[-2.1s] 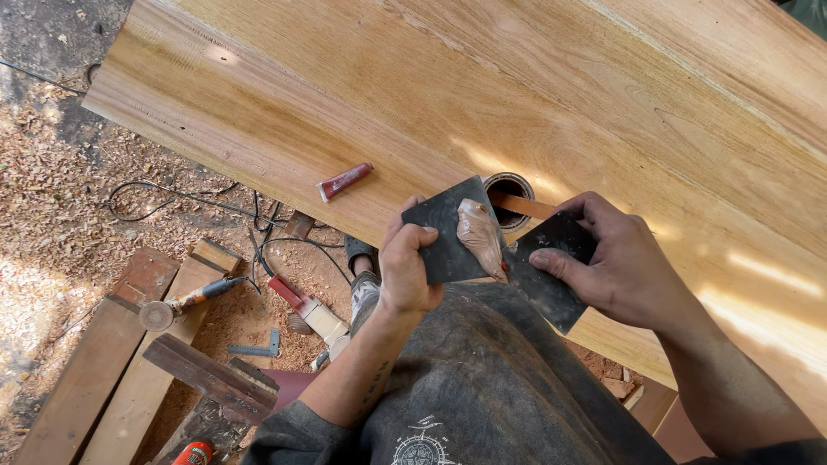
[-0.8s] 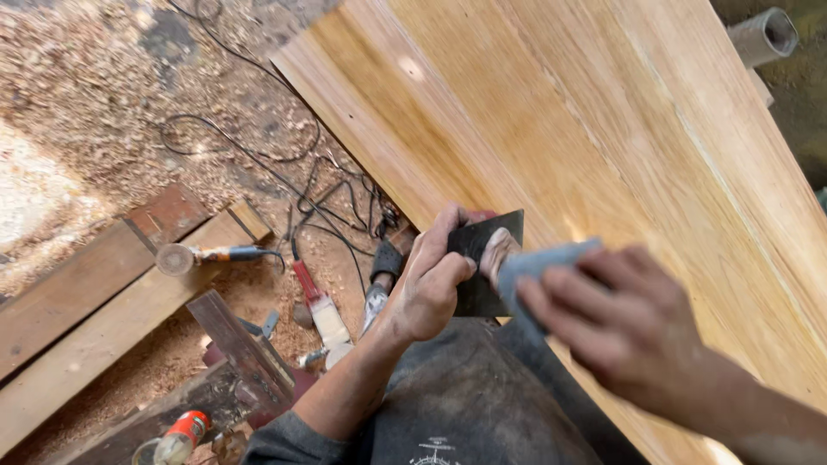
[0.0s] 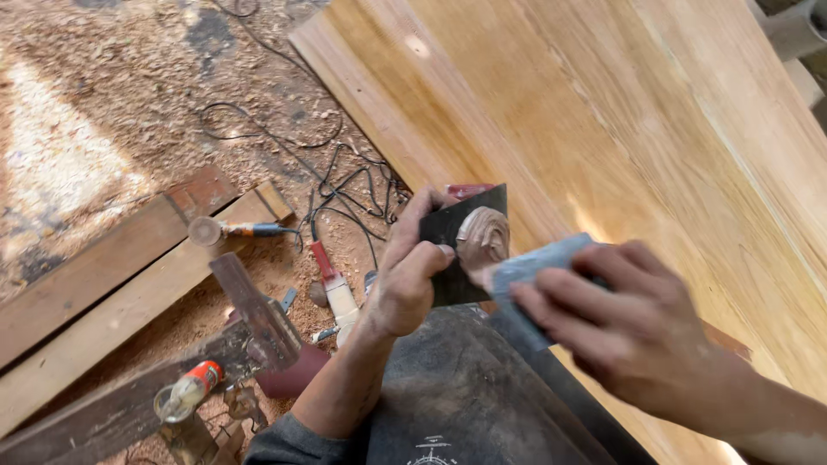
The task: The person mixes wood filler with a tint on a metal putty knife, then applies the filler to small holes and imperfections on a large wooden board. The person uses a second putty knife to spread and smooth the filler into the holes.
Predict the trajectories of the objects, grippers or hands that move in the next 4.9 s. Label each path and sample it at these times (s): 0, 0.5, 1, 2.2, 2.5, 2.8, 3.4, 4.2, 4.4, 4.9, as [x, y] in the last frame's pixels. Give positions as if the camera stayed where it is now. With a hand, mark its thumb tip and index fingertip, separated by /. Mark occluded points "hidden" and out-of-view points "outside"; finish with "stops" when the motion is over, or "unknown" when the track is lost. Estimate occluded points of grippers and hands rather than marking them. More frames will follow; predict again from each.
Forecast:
metal putty knife with filler blob: [465, 245] [456, 225] [368, 119] [404, 84] [412, 93] [412, 90] [412, 69] [422, 64] [425, 65] [428, 56]
dark metal putty knife: [543, 287] [528, 258] [431, 142] [464, 104] [472, 61] [466, 81] [469, 105] [469, 72] [497, 44] [509, 37]
left hand: [443, 258]/[465, 211] [432, 239]/[450, 201] [344, 117]/[364, 99] [380, 82]/[398, 56] [385, 89]/[405, 67] [386, 83]/[405, 65] [386, 65]/[403, 55] [398, 58]/[412, 52] [398, 54]/[413, 47] [404, 45]/[418, 45]
right hand: [558, 310]/[524, 268] [551, 282]/[510, 246] [470, 167]/[409, 120] [493, 133]/[452, 79] [497, 103]/[456, 48] [489, 125]/[452, 76] [501, 128]/[459, 71] [494, 102]/[444, 36] [505, 109]/[472, 46] [507, 104]/[474, 43]

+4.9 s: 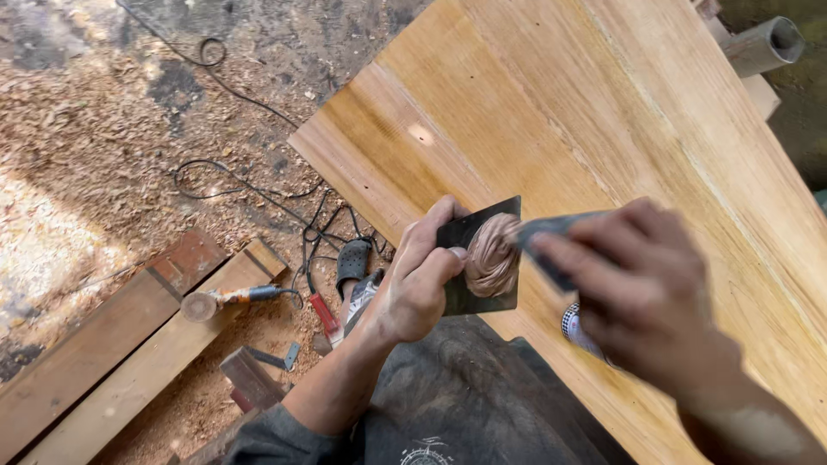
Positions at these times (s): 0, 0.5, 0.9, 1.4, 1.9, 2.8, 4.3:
metal putty knife with filler blob: [481, 256] [481, 247] [471, 238] [475, 242] [478, 239] [481, 254] [480, 255]
dark metal putty knife: [565, 248] [567, 245] [570, 261] [553, 276] [550, 274] [567, 240] [584, 271]
left hand: [457, 251]/[465, 237] [457, 243]/[465, 228] [441, 235]/[448, 201] [451, 242]/[451, 200] [453, 235]/[459, 208] [452, 245]/[456, 228] [431, 216]/[458, 203]
right hand: [565, 306]/[534, 262] [569, 299]/[535, 254] [581, 298]/[553, 253] [568, 304]/[540, 262] [562, 298]/[529, 250] [582, 286]/[543, 233] [580, 285]/[575, 265]

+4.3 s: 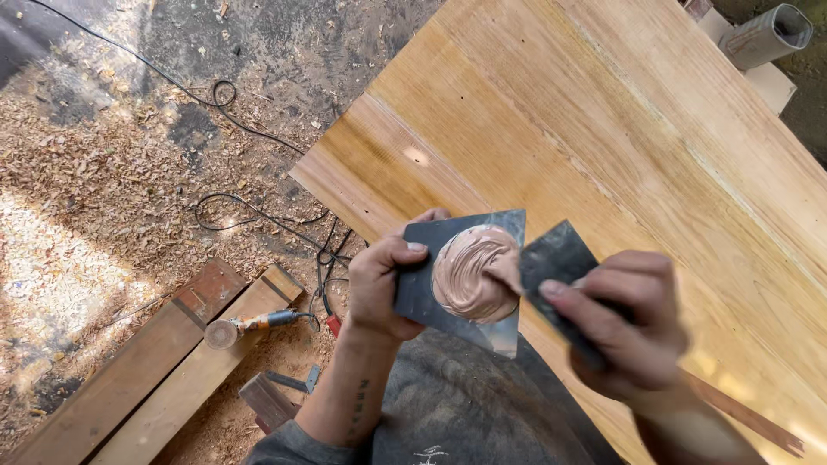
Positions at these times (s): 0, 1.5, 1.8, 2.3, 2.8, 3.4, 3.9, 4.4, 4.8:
metal putty knife with filler blob: [465, 278] [480, 249] [486, 255] [486, 258] [495, 278] [502, 271] [520, 275] [510, 275] [522, 278]
dark metal putty knife: [565, 289] [578, 306] [571, 285] [546, 339] [628, 280] [599, 329] [603, 301] [576, 330] [608, 277]
left hand: [415, 244]/[441, 229] [444, 225]/[468, 206] [451, 246]/[456, 225] [456, 240]/[457, 222] [462, 252]/[473, 238] [472, 253]/[483, 247] [495, 269]/[505, 255] [488, 273]/[490, 263] [500, 264]/[503, 253]
right hand: [564, 303]/[553, 285] [583, 292]/[585, 276] [586, 286]/[598, 268] [551, 341]/[559, 317] [624, 270]/[638, 233] [587, 319]/[598, 285] [618, 333]/[598, 291] [596, 334]/[571, 299] [613, 340]/[583, 291]

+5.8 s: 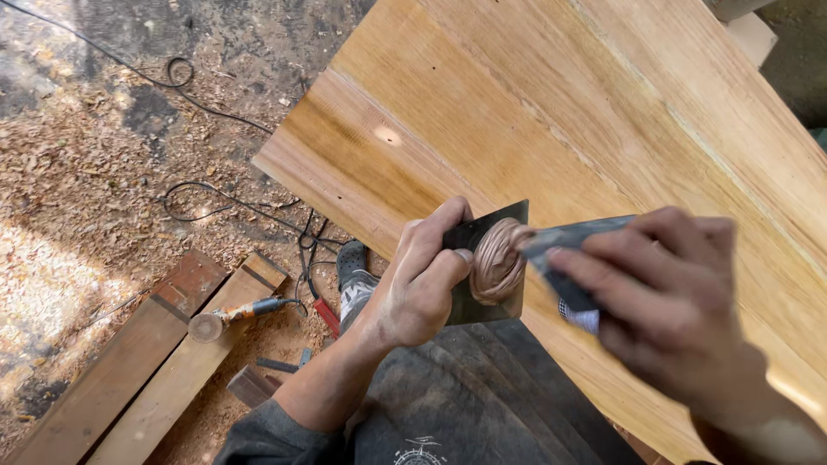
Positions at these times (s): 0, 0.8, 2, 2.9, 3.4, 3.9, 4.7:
metal putty knife with filler blob: [487, 264] [488, 265] [497, 246] [496, 253] [495, 255] [489, 255] [495, 261]
dark metal putty knife: [576, 258] [555, 287] [575, 252] [553, 294] [554, 305] [551, 301] [546, 321]
left hand: [463, 252]/[461, 242] [462, 255]/[460, 246] [476, 232]/[469, 218] [477, 244]/[469, 239] [473, 250]/[463, 241] [465, 247]/[458, 240] [471, 254]/[469, 243]
right hand: [588, 320]/[551, 270] [566, 330]/[543, 282] [588, 306]/[555, 255] [580, 318]/[542, 265] [590, 345]/[545, 288] [585, 342]/[545, 291] [579, 348]/[547, 298]

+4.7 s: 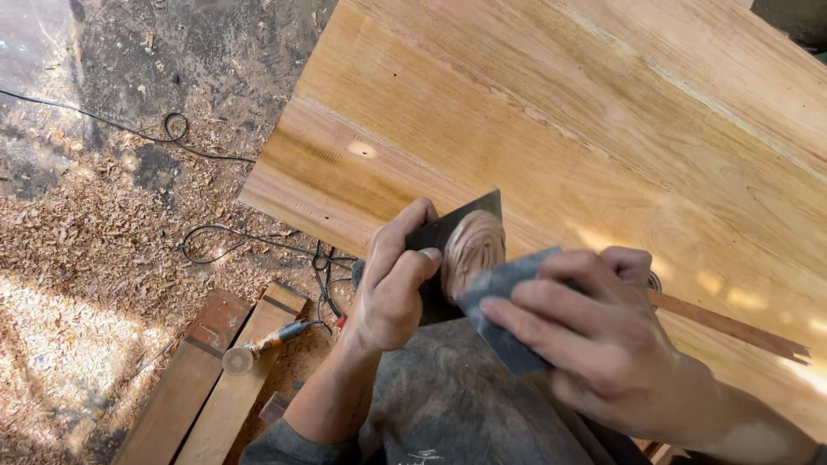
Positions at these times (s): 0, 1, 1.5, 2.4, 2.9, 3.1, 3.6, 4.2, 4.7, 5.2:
metal putty knife with filler blob: [457, 256] [473, 247] [476, 239] [481, 233] [499, 243] [491, 232] [519, 270] [539, 270] [524, 246] [506, 205]
dark metal putty knife: [516, 307] [555, 283] [618, 296] [563, 304] [566, 307] [556, 331] [629, 247] [599, 251] [568, 240] [653, 298]
left hand: [431, 253]/[430, 242] [423, 215]/[452, 197] [435, 207]/[460, 193] [440, 211]/[457, 193] [458, 232]/[457, 230] [450, 220]/[451, 212] [483, 244]/[499, 238] [531, 228]/[536, 227] [520, 181]/[524, 195] [492, 152]/[503, 169]
right hand: [555, 329]/[509, 284] [532, 308]/[543, 286] [623, 282]/[636, 235] [566, 278]/[566, 261] [574, 309]/[589, 286] [572, 322]/[580, 305] [628, 230]/[647, 195] [596, 235]/[607, 204] [560, 227]/[569, 206] [658, 286]/[649, 256]

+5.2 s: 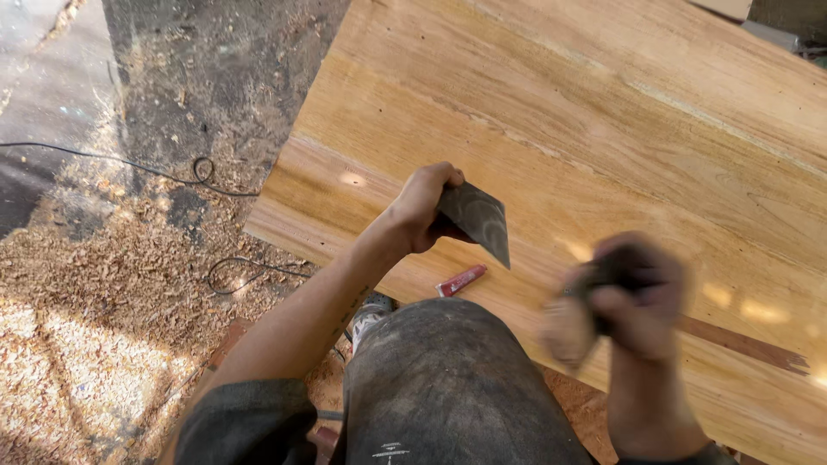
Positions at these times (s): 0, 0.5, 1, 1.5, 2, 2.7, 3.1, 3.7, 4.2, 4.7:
metal putty knife with filler blob: [476, 220] [533, 225] [481, 228] [441, 235] [379, 224] [427, 210] [424, 233] [441, 239] [431, 230] [359, 245]
dark metal putty knife: [597, 297] [670, 306] [542, 261] [501, 261] [505, 237] [473, 276] [534, 222] [508, 304] [548, 206] [446, 277]
left hand: [457, 172]/[471, 186] [478, 206]/[519, 173] [444, 212]/[456, 188] [405, 229]/[416, 201] [346, 228]/[357, 195] [397, 213]/[408, 188] [393, 236]/[391, 212] [409, 233]/[405, 216] [400, 223]/[398, 208] [325, 241]/[324, 223]
right hand: [598, 285]/[593, 257] [670, 327]/[727, 336] [547, 293]/[541, 276] [497, 283]/[496, 272] [524, 235]/[526, 209] [484, 236]/[476, 222] [560, 211]/[575, 208] [519, 305]/[543, 289] [560, 165]/[568, 169] [499, 189]/[505, 191]

